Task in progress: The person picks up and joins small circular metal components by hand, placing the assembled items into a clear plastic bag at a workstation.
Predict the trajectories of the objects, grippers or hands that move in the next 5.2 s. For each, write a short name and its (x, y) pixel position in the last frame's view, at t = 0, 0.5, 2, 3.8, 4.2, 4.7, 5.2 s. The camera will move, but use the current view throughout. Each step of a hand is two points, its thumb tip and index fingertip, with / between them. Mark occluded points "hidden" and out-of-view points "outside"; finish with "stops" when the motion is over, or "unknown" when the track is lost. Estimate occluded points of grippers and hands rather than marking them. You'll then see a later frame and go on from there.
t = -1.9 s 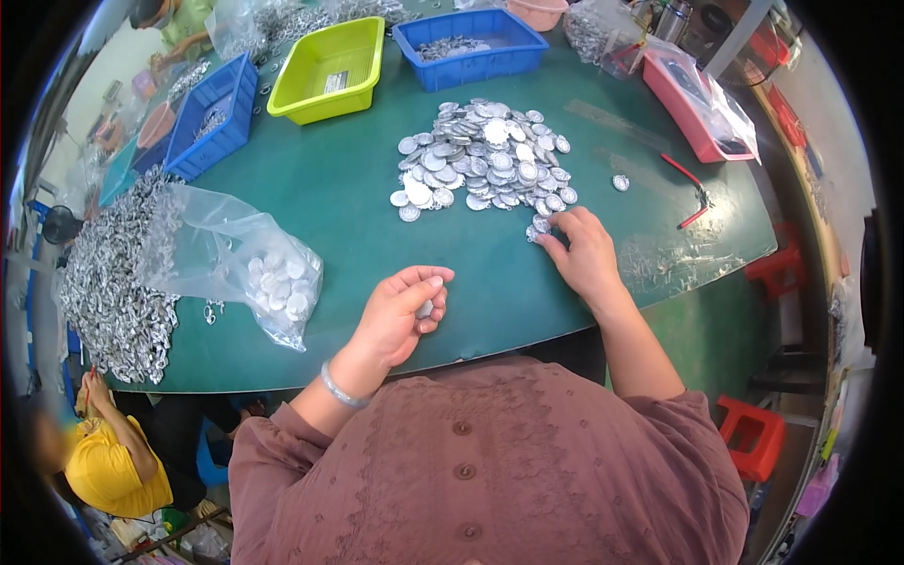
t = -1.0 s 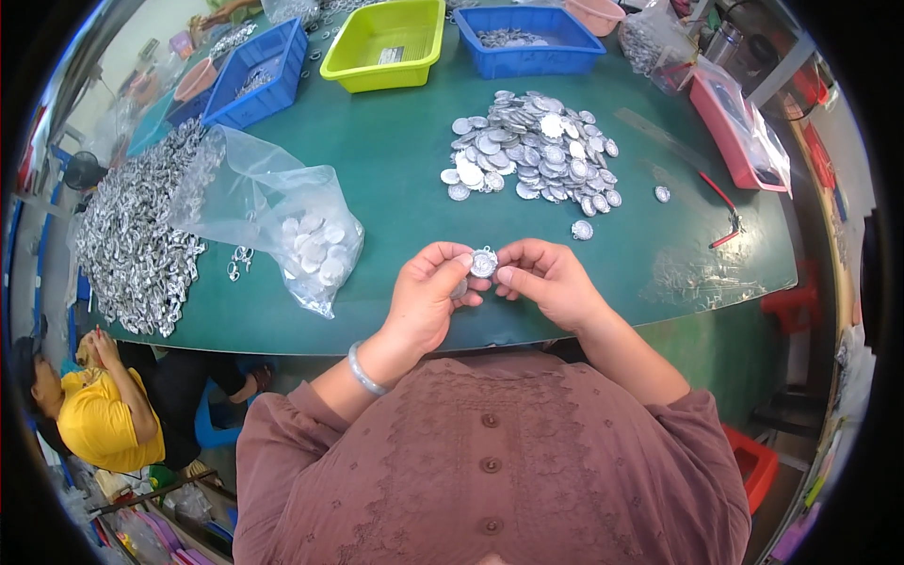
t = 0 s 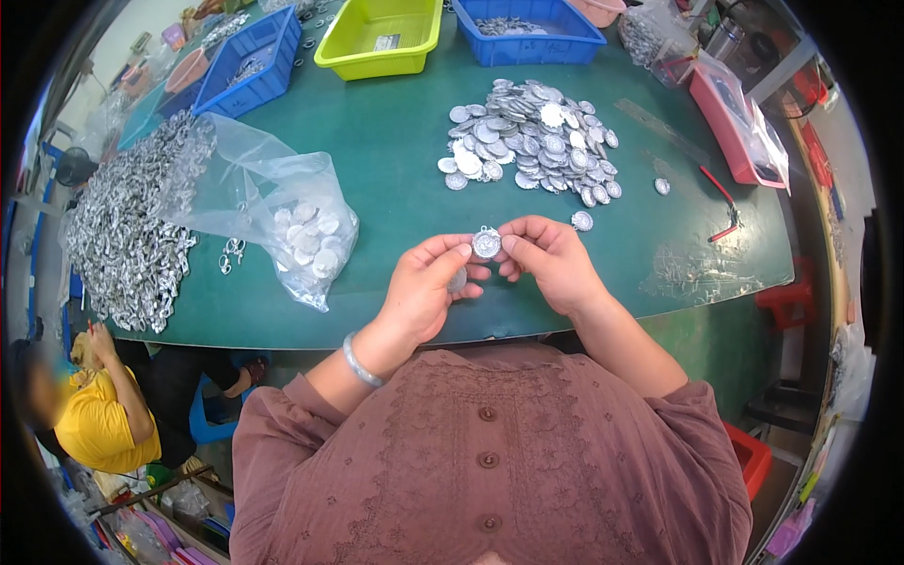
small stack of silver medallions: (456, 280) (460, 277) (476, 290) (459, 292) (456, 292) (469, 289) (468, 285)
round silver medallion: (582, 220) (582, 220) (512, 257) (467, 279) hidden hidden hidden
round silver medallion: hidden hidden hidden hidden hidden (550, 205) (497, 260)
left hand: (462, 244)/(478, 239) (456, 237)/(480, 239) (494, 254)/(498, 261) (454, 243)/(486, 254) (459, 246)/(474, 254) (481, 254)/(493, 254) (479, 254)/(491, 259)
right hand: (508, 239)/(496, 238) (496, 255)/(483, 243) (526, 241)/(512, 252) unknown

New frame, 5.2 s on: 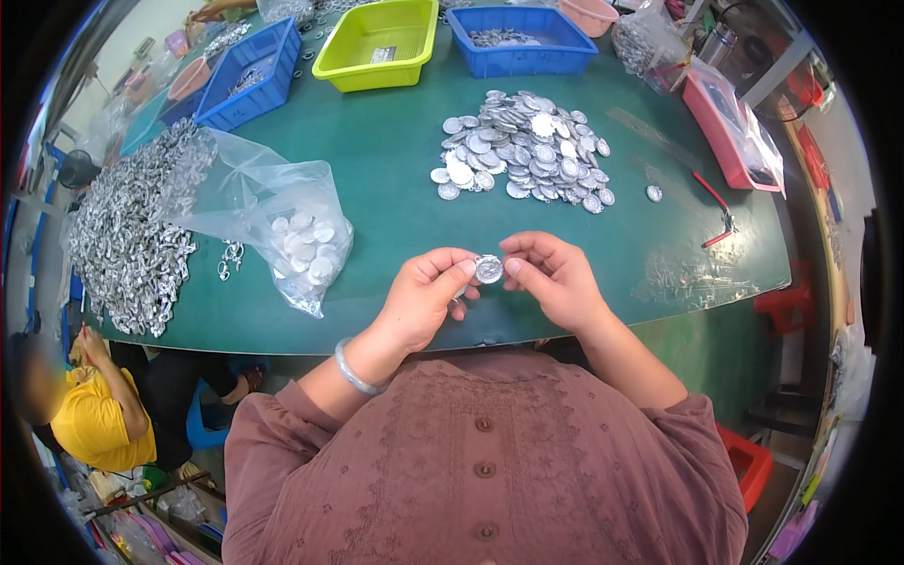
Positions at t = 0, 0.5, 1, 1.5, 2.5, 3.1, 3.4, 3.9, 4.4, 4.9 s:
small stack of silver medallions: (459, 292) (457, 287) (441, 288) (404, 290) hidden hidden hidden hidden hidden hidden
round silver medallion: (487, 268) (487, 259) (453, 269) hidden hidden hidden hidden hidden hidden hidden
round silver medallion: hidden hidden (592, 204) (592, 204) (593, 204) (508, 270) (494, 265) (498, 263) (488, 267) (488, 267)
left hand: (470, 262)/(482, 267) (458, 255)/(478, 255) (432, 234)/(472, 244) (417, 277)/(433, 269) (252, 205)/(260, 175) (484, 263)/(494, 266) (480, 260)/(491, 261) (478, 262)/(494, 259) (460, 265)/(464, 266) (422, 274)/(426, 269)
right hand: (511, 266)/(504, 252) (505, 256)/(496, 253) (547, 245)/(541, 236) (597, 231)/(601, 207) (595, 218)/(603, 200) (531, 274)/(523, 265) (530, 264)/(528, 242) (516, 259)/(504, 254) (523, 255)/(513, 244) (535, 254)/(522, 245)

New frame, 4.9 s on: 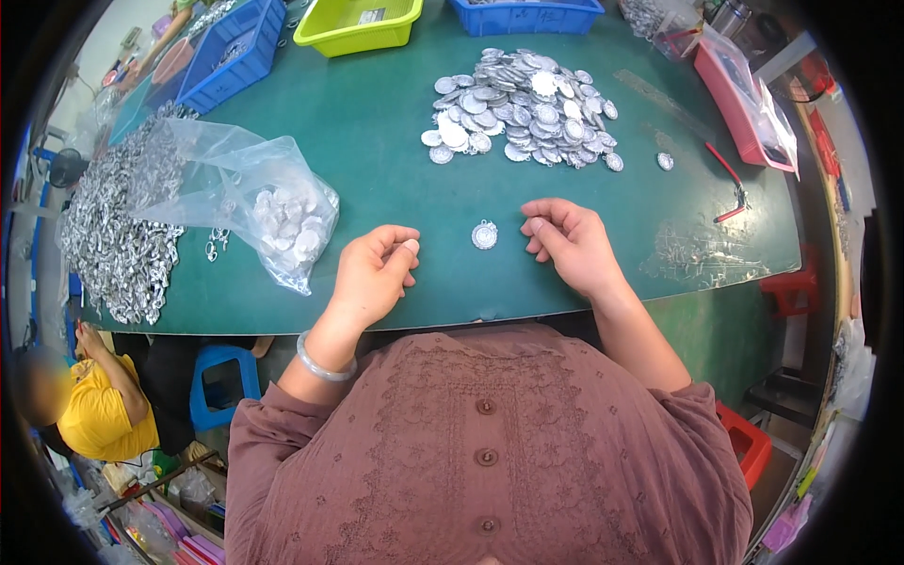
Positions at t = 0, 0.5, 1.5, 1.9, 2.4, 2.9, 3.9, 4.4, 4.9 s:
round silver medallion: (484, 236) (486, 234) (470, 231) (470, 233) (454, 245) (456, 253) (446, 271) hidden hidden
round silver medallion: hidden hidden hidden hidden hidden hidden (535, 166) (471, 219) (473, 224)
pile of silver medallions: (524, 110) (524, 110) (524, 110) (524, 110) (513, 110) (510, 139) (498, 153) stops
left hand: (413, 244)/(419, 238) (470, 257)/(471, 238) (445, 211)/(483, 212) (423, 200)/(481, 218) (435, 219)/(471, 232) (445, 231)/(474, 241) (450, 246)/(461, 253) (464, 222)/(469, 221) (455, 229)/(466, 222)
right hand: (536, 222)/(523, 212) (496, 246)/(501, 226) (491, 239)/(484, 227) (557, 124)/(562, 91) (505, 77)/(510, 55) (511, 155)/(509, 117) (533, 177)/(533, 157) (485, 237)/(473, 207) (496, 230)/(489, 224)

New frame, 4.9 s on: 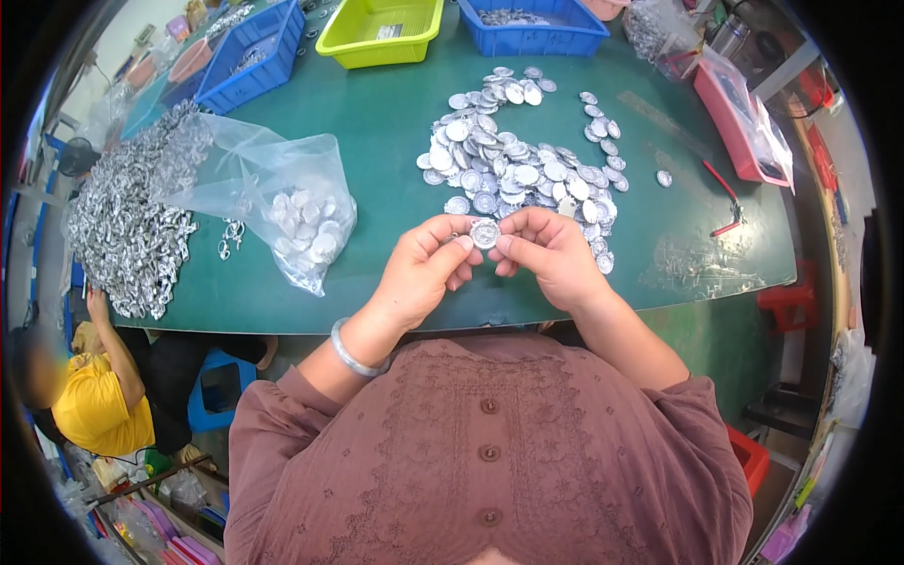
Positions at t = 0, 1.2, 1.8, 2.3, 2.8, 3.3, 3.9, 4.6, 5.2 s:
round silver medallion: (484, 233) (460, 258) (465, 259) (464, 261) (455, 257) (452, 264) hidden hidden hidden
round silver medallion: hidden hidden (505, 214) (492, 224) (471, 229) (465, 234) (459, 257) (462, 266) (459, 266)
left hand: (467, 238)/(478, 232) (455, 230)/(480, 229) (477, 225)/(484, 224) (471, 226)/(480, 229) (449, 217)/(482, 219) (459, 228)/(476, 230) (460, 224)/(475, 232) (468, 233)/(484, 232) (464, 234)/(480, 229)
right hand: (505, 239)/(499, 234) (527, 188)/(530, 168) (515, 201)/(508, 202) (510, 227)/(495, 212) (545, 187)/(536, 176) (533, 187)/(531, 176) (510, 238)/(505, 228) (508, 229)/(503, 222) (504, 231)/(499, 223)

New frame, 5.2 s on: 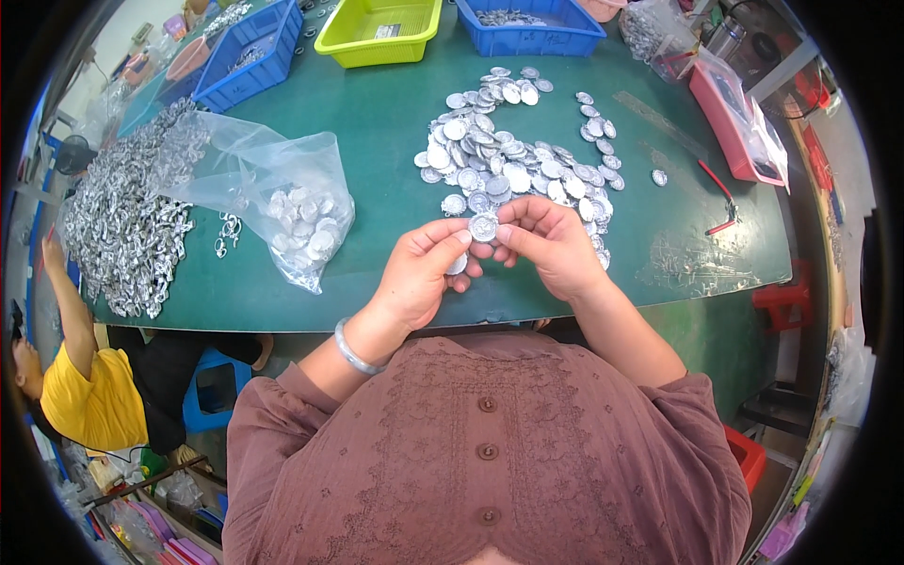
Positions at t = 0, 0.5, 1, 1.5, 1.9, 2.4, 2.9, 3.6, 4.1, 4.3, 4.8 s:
round silver medallion: (483, 227) (482, 226) (463, 241) (459, 245) (454, 255) hidden hidden (444, 239) (432, 239) (429, 242) (438, 244)
round silver medallion: hidden hidden hidden hidden (490, 203) (482, 219) (477, 217) (452, 217) (438, 215) (435, 221) (444, 224)
left hand: (462, 231)/(478, 227) (463, 228)/(481, 223) (443, 220)/(483, 233) (436, 218)/(482, 233) (460, 225)/(468, 219) (460, 226)/(464, 222) (456, 220)/(473, 211) (429, 208)/(472, 203) (415, 206)/(455, 197) (413, 211)/(451, 204) (415, 211)/(460, 209)
right hand: (502, 228)/(497, 220) (497, 236)/(491, 222) (521, 188)/(514, 176) (507, 183)/(499, 171) (507, 205)/(498, 200) (500, 220)/(491, 224) (493, 232)/(495, 225) (538, 488)/(547, 505) (586, 530)/(592, 548) (566, 543)/(570, 559) (607, 539)/(608, 553)

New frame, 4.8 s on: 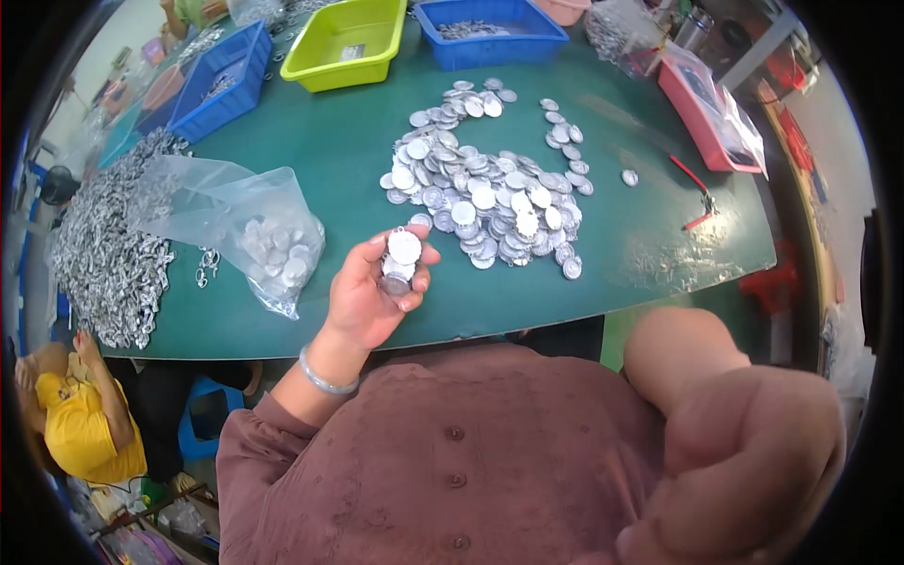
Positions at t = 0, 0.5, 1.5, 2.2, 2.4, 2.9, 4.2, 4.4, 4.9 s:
round silver medallion: (404, 247) (212, 265) hidden hidden hidden hidden hidden hidden hidden
left hand: (374, 236)/(418, 230) (213, 260)/(233, 237) (222, 229)/(237, 200) (229, 261)/(261, 195) (228, 230)/(253, 168) (192, 206)/(202, 172) (352, 336)/(346, 313) (365, 323)/(356, 300) (368, 313)/(355, 295)
right hand: (571, 553)/outside (539, 563)/outside outside outside outside (346, 467)/(344, 435) (547, 409)/(543, 400) (498, 311)/(496, 304) (524, 276)/(519, 268)

